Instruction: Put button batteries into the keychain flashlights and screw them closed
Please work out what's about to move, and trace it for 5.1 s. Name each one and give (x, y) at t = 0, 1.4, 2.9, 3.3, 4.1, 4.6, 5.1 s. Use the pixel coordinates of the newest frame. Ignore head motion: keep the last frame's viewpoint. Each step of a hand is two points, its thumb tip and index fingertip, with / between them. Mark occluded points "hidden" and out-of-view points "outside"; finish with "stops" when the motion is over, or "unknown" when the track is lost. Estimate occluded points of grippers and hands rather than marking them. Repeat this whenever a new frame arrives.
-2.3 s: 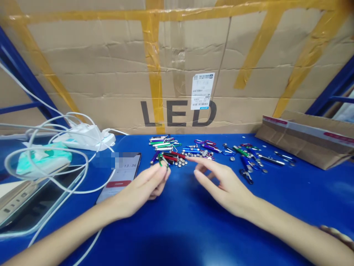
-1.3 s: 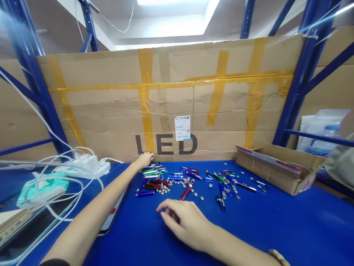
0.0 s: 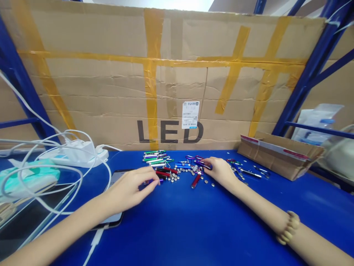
purple flashlight body: (148, 182) (168, 191) (163, 205) (159, 195) (154, 181) (169, 185) (188, 197)
left hand: (158, 181)/(160, 187) (164, 194)/(171, 190) (167, 207)/(169, 206) (172, 217)/(179, 218) (156, 176)/(157, 174) (175, 184)/(181, 183) (196, 203)/(193, 203)
right hand: (206, 166)/(202, 163) (178, 191)/(174, 188) (174, 203)/(177, 204) (173, 215)/(183, 213) (222, 166)/(224, 167) (184, 185)/(176, 175) (191, 182)/(187, 180)

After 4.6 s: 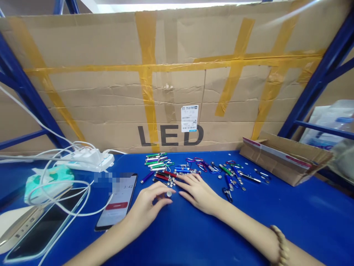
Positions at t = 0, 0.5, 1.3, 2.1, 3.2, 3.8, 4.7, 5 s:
purple flashlight body: (164, 195) (180, 208) (155, 212) (150, 206) (146, 190) (148, 195) (149, 198) (152, 202)
silver button battery: hidden hidden (185, 188) (152, 201) (162, 216) (167, 212) (163, 189) (158, 199)
left hand: (169, 194)/(176, 193) (186, 214)/(184, 214) (165, 219)/(164, 216) (161, 211)/(161, 213) (152, 193)/(153, 188) (154, 196)/(156, 190) (157, 205)/(157, 199) (161, 208)/(162, 202)
right hand: (180, 192)/(173, 182) (187, 189)/(184, 186) (184, 188)/(184, 188) (156, 201)/(153, 201) (159, 222)/(162, 216) (166, 215)/(167, 212) (165, 193)/(162, 191) (161, 203)/(161, 202)

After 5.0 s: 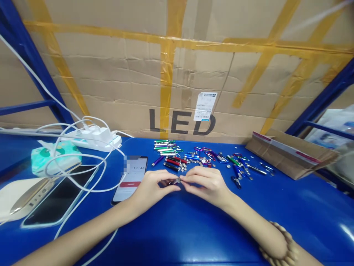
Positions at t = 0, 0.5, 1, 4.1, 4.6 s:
purple flashlight body: (170, 182) (170, 186) (170, 188) (170, 192) (169, 187)
silver button battery: (179, 179) (179, 183) (179, 186) hidden hidden
left hand: (180, 188)/(180, 183) (179, 192)/(180, 188) (179, 195)/(180, 190) outside (171, 189)/(172, 188)
right hand: (183, 183)/(182, 182) (184, 187)/(182, 191) (182, 192)/(185, 196) outside/(212, 254) (185, 169)/(185, 170)

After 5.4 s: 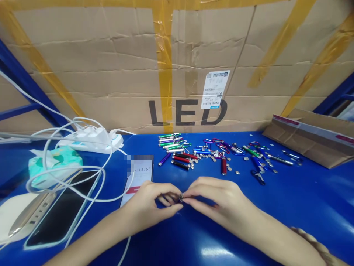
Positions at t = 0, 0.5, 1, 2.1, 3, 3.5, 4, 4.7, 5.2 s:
purple flashlight body: (176, 197) (177, 202) (179, 199) (178, 197) (180, 201) (178, 200) (184, 204) (177, 191) (176, 185)
silver button battery: hidden hidden hidden (194, 166) (188, 184) (184, 200) hidden hidden hidden
left hand: (181, 206)/(183, 202) (181, 210)/(185, 206) (183, 207)/(182, 202) (182, 204)/(181, 198) (185, 208)/(184, 202) (184, 206)/(184, 201) (185, 206)/(185, 197) (179, 194)/(185, 181) (184, 194)/(184, 190)
right hand: (188, 203)/(183, 202) (189, 211)/(184, 213) (196, 170)/(194, 165) (195, 169)/(194, 170) (191, 186)/(188, 186) (193, 207)/(190, 211) (194, 198)/(192, 195) (241, 151)/(235, 149) (261, 144)/(259, 136)

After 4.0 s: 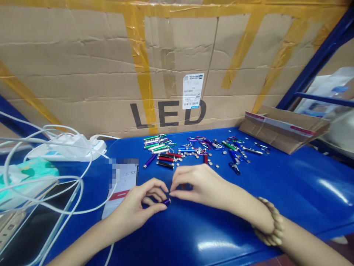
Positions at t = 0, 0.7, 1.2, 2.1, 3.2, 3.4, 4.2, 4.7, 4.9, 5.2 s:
purple flashlight body: (165, 202) (157, 191) (156, 185) (159, 198) (159, 196) (156, 193) (156, 201) (154, 201) stops
silver flashlight end cap: hidden hidden hidden hidden (189, 154) (176, 167) (167, 198) (170, 188) (168, 193) (166, 191)
left hand: (166, 204)/(168, 195) (161, 194)/(166, 180) (166, 193)/(166, 189) (169, 203)/(169, 202) (168, 201)/(169, 199) (165, 197)/(168, 194) (167, 198)/(166, 210) (165, 196)/(169, 202) (166, 198)/(171, 203) (166, 195)/(169, 199)
right hand: (174, 195)/(172, 193) (218, 146)/(213, 145) (235, 139)/(233, 132) (189, 155)/(188, 156) (188, 155)/(185, 150) (178, 170)/(173, 166) (171, 199)/(156, 190) (174, 189)/(173, 192) (174, 193)/(175, 199) (175, 193)/(169, 194)

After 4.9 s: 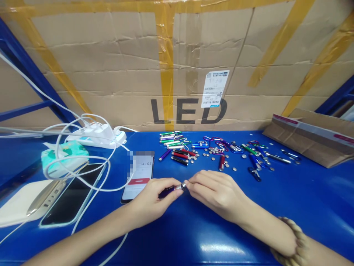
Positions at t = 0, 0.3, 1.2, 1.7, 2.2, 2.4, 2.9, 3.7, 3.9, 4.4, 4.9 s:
purple flashlight body: (169, 191) (168, 189) (169, 190) (174, 194) (179, 200) (176, 189) (168, 185) (168, 177) stops
red flashlight body: (222, 162) (222, 162) (222, 162) (222, 162) (222, 162) (222, 162) (222, 162) (222, 162) (222, 162) (224, 164) (229, 166)
silver flashlight end cap: (184, 185) (183, 183) (181, 188) (182, 193) (183, 201) (181, 188) (178, 181) (173, 171) stops
left hand: (182, 189)/(185, 195) (181, 186)/(184, 192) (182, 191)/(184, 194) (180, 194)/(185, 198) (173, 198)/(182, 195) (178, 190)/(181, 191) (177, 186)/(179, 183) (180, 176)/(176, 178) stops
right hand: (191, 185)/(190, 192) (191, 185)/(185, 186) (187, 184)/(184, 189) (189, 190)/(186, 194) (180, 200)/(186, 219) (180, 190)/(183, 202) (207, 154)/(206, 148) (230, 151)/(223, 140) (231, 149)/(226, 135) (219, 153)/(221, 155) (225, 154)/(225, 155)

